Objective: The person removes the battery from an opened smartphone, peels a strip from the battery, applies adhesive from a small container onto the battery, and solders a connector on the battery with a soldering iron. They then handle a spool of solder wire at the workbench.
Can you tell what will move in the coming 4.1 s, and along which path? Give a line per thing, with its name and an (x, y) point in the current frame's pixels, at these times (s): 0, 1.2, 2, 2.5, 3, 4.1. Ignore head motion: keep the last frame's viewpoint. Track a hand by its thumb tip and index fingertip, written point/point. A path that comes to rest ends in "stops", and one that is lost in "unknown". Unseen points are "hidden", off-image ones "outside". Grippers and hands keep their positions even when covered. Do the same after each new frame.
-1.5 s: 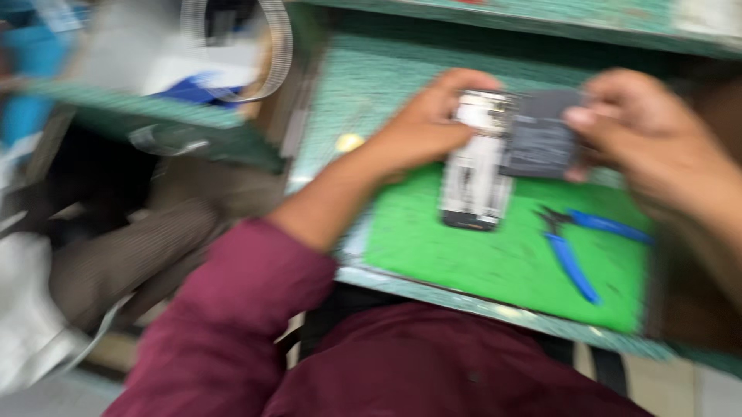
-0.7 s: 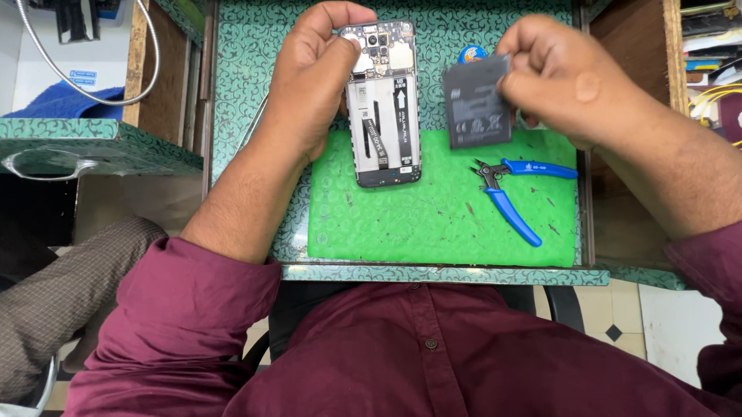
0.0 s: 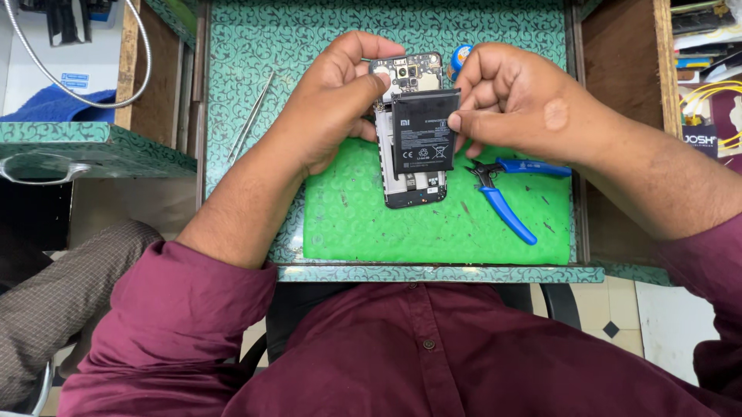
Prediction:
opened smartphone: (410, 130) (400, 132) (394, 140) (371, 151) (368, 201) (358, 231)
black phone battery: (423, 132) (414, 190) (429, 231) (483, 98) (459, 96) (356, 54)
left hand: (387, 80)/(399, 53) (373, 76)/(385, 57) (368, 77)/(381, 58) (369, 73)/(388, 62) (401, 138)/(415, 129) (319, 30)/(322, 27)
right hand: (457, 123)/(462, 103) (429, 179)/(439, 127) (451, 241)/(443, 211) (490, 60)/(482, 56) (484, 61)/(481, 58) (528, 57)/(551, 39)

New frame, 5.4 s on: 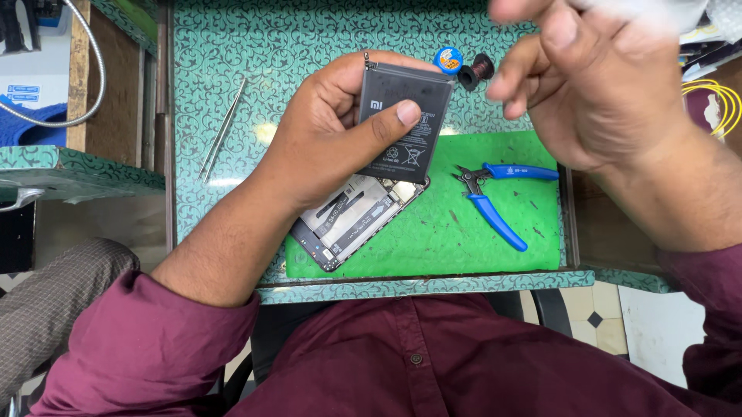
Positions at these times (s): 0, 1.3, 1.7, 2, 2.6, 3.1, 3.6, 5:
black phone battery: (401, 124) (409, 133) (413, 135) (410, 135) (403, 124) (397, 125) (394, 137) (390, 75)
flat steel tweezers: hidden (582, 52) (583, 72) (576, 75) (577, 70) (555, 57) (513, 48) outside
left hand: (414, 113)/(424, 81) (418, 115)/(428, 90) (423, 122)/(433, 82) (422, 124)/(432, 85) (418, 119)/(421, 79) (413, 122)/(416, 77) (405, 127)/(411, 92) (402, 48)/(410, 22)
right hand: (580, 16)/(556, 58) (492, 76)/(513, 53) (497, 83)/(524, 58) (488, 85)/(516, 66) (486, 81)/(516, 65) (478, 82)/(496, 62) (470, 75)/(476, 68) (454, 4)/outside

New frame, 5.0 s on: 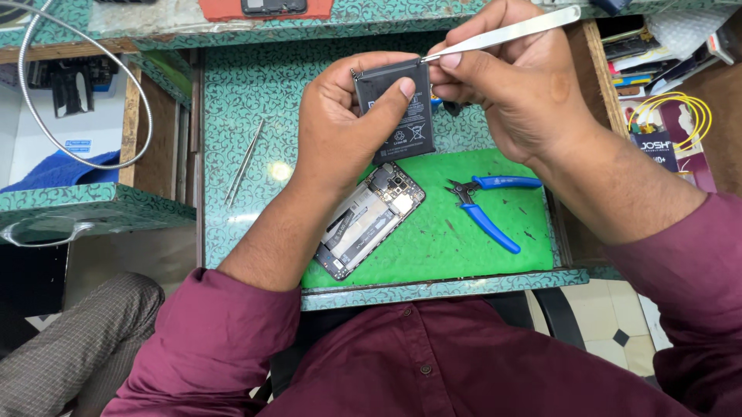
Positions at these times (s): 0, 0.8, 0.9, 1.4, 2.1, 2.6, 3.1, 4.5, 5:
flat steel tweezers: (502, 36) (497, 47) (495, 47) (492, 51) (546, 19) (540, 64) (506, 112) (525, 38) (528, 49)
left hand: (406, 88)/(412, 66) (411, 95)/(420, 73) (411, 96)/(420, 74) (414, 97)/(423, 75) (414, 91)/(420, 69) (411, 88)/(417, 68) (420, 98)/(427, 82) (409, 85)/(421, 73) (408, 88)/(418, 73)
right hand: (450, 49)/(462, 32) (450, 60)/(453, 46) (450, 57)/(451, 42) (441, 50)/(439, 35) (479, 41)/(474, 18) (480, 30)/(450, 31) (447, 89)/(454, 79) (509, 20)/(499, 24) (485, 59)/(481, 43)

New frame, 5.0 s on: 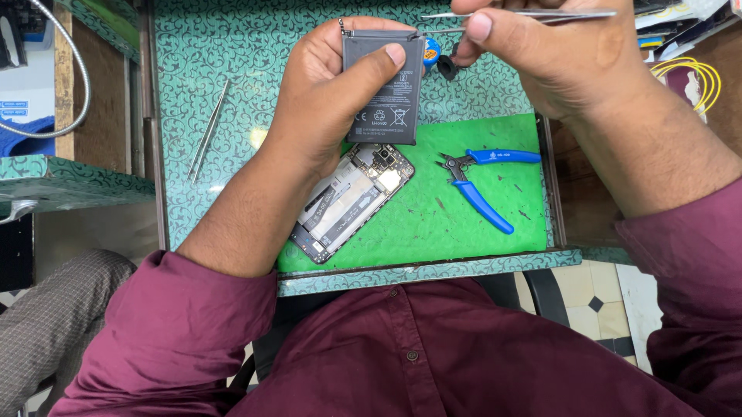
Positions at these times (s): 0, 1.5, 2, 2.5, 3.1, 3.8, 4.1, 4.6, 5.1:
black phone battery: (383, 88) (395, 85) (396, 86) (390, 88) (392, 98) (395, 113) (393, 111) (391, 113) (396, 123)
flat steel tweezers: (522, 15) (499, 10) (496, 11) (527, 24) (470, 67) (448, 74) (456, 51) (446, 70) (450, 55)
left hand: (397, 55)/(408, 37) (408, 54)/(421, 33) (407, 54)/(422, 33) (406, 55)/(416, 40) (411, 72)/(416, 61) (416, 91)/(424, 82) (417, 89)/(423, 80) (414, 89)/(421, 78) (420, 101)/(423, 97)
right hand: (477, 25)/(474, 6) outside outside outside (437, 64)/(443, 57) (439, 94)/(455, 71) (428, 63)/(429, 58) (428, 85)/(432, 69) (408, 73)/(415, 71)

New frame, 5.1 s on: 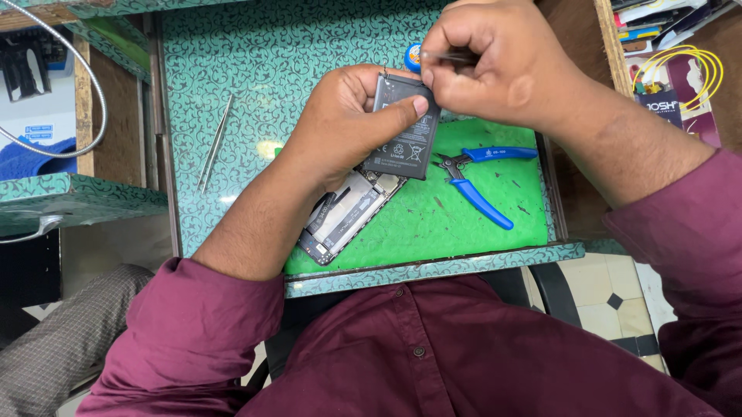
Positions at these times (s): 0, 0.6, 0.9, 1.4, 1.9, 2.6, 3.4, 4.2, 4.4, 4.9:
black phone battery: (401, 126) (401, 127) (407, 130) (408, 131) (409, 140) (410, 140) (413, 142) (414, 144) (414, 143) (415, 135)
flat steel tweezers: (452, 57) (442, 85) (441, 74) (453, 68) (434, 94) (452, 80) (441, 73) (441, 79) (446, 66) (448, 47)
left hand: (424, 103)/(427, 100) (422, 104)/(428, 101) (426, 109)/(429, 107) (428, 109)/(431, 107) (427, 122)/(430, 121) (433, 117)/(437, 117) (434, 123)/(435, 121) (436, 125)/(438, 127) (439, 125)/(438, 125) (434, 122)/(439, 119)
right hand: (411, 77)/(418, 74) (428, 102)/(428, 76) (424, 92)/(434, 69) (424, 91)/(427, 71) (427, 112)/(437, 83) (433, 103)/(424, 80) (411, 91)/(410, 69) (424, 96)/(429, 78) (414, 81)/(416, 73) (404, 67)/(404, 75)

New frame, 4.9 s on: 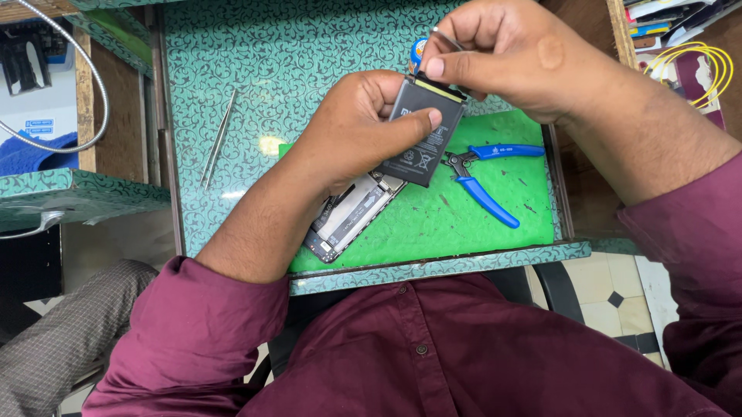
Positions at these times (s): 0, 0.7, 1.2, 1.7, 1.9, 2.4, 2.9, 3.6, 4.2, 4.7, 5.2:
black phone battery: (420, 131) (414, 125) (412, 113) (411, 65) (417, 66) (429, 69) (430, 79) (443, 71) (447, 71) (451, 68) (454, 55)
flat steel tweezers: (454, 43) (462, 46) (460, 11) (463, 36) (466, 28) (468, 28) (469, 37) (479, 17) (485, 17) (494, 16) hidden
left hand: (439, 118)/(444, 116) (437, 108)/(438, 112) (440, 94)/(449, 84) (391, 19)/(398, 3) (385, 22)/(384, 11) (383, 50)/(383, 24) (380, 71)/(385, 32) (381, 73)/(396, 41) (382, 73)/(400, 38) (384, 71)/(401, 37) (389, 55)/(393, 21)
right hand: (410, 62)/(409, 71) (414, 70)/(416, 75) (420, 19)/(417, 39) (406, 66)/(412, 59) (406, 48)/(411, 41) (431, 49)/(439, 43) (441, 63)/(450, 51) (454, 49)/(457, 45) (459, 42)/(465, 32) (462, 39)/(465, 29) (473, 28)/(481, 32)

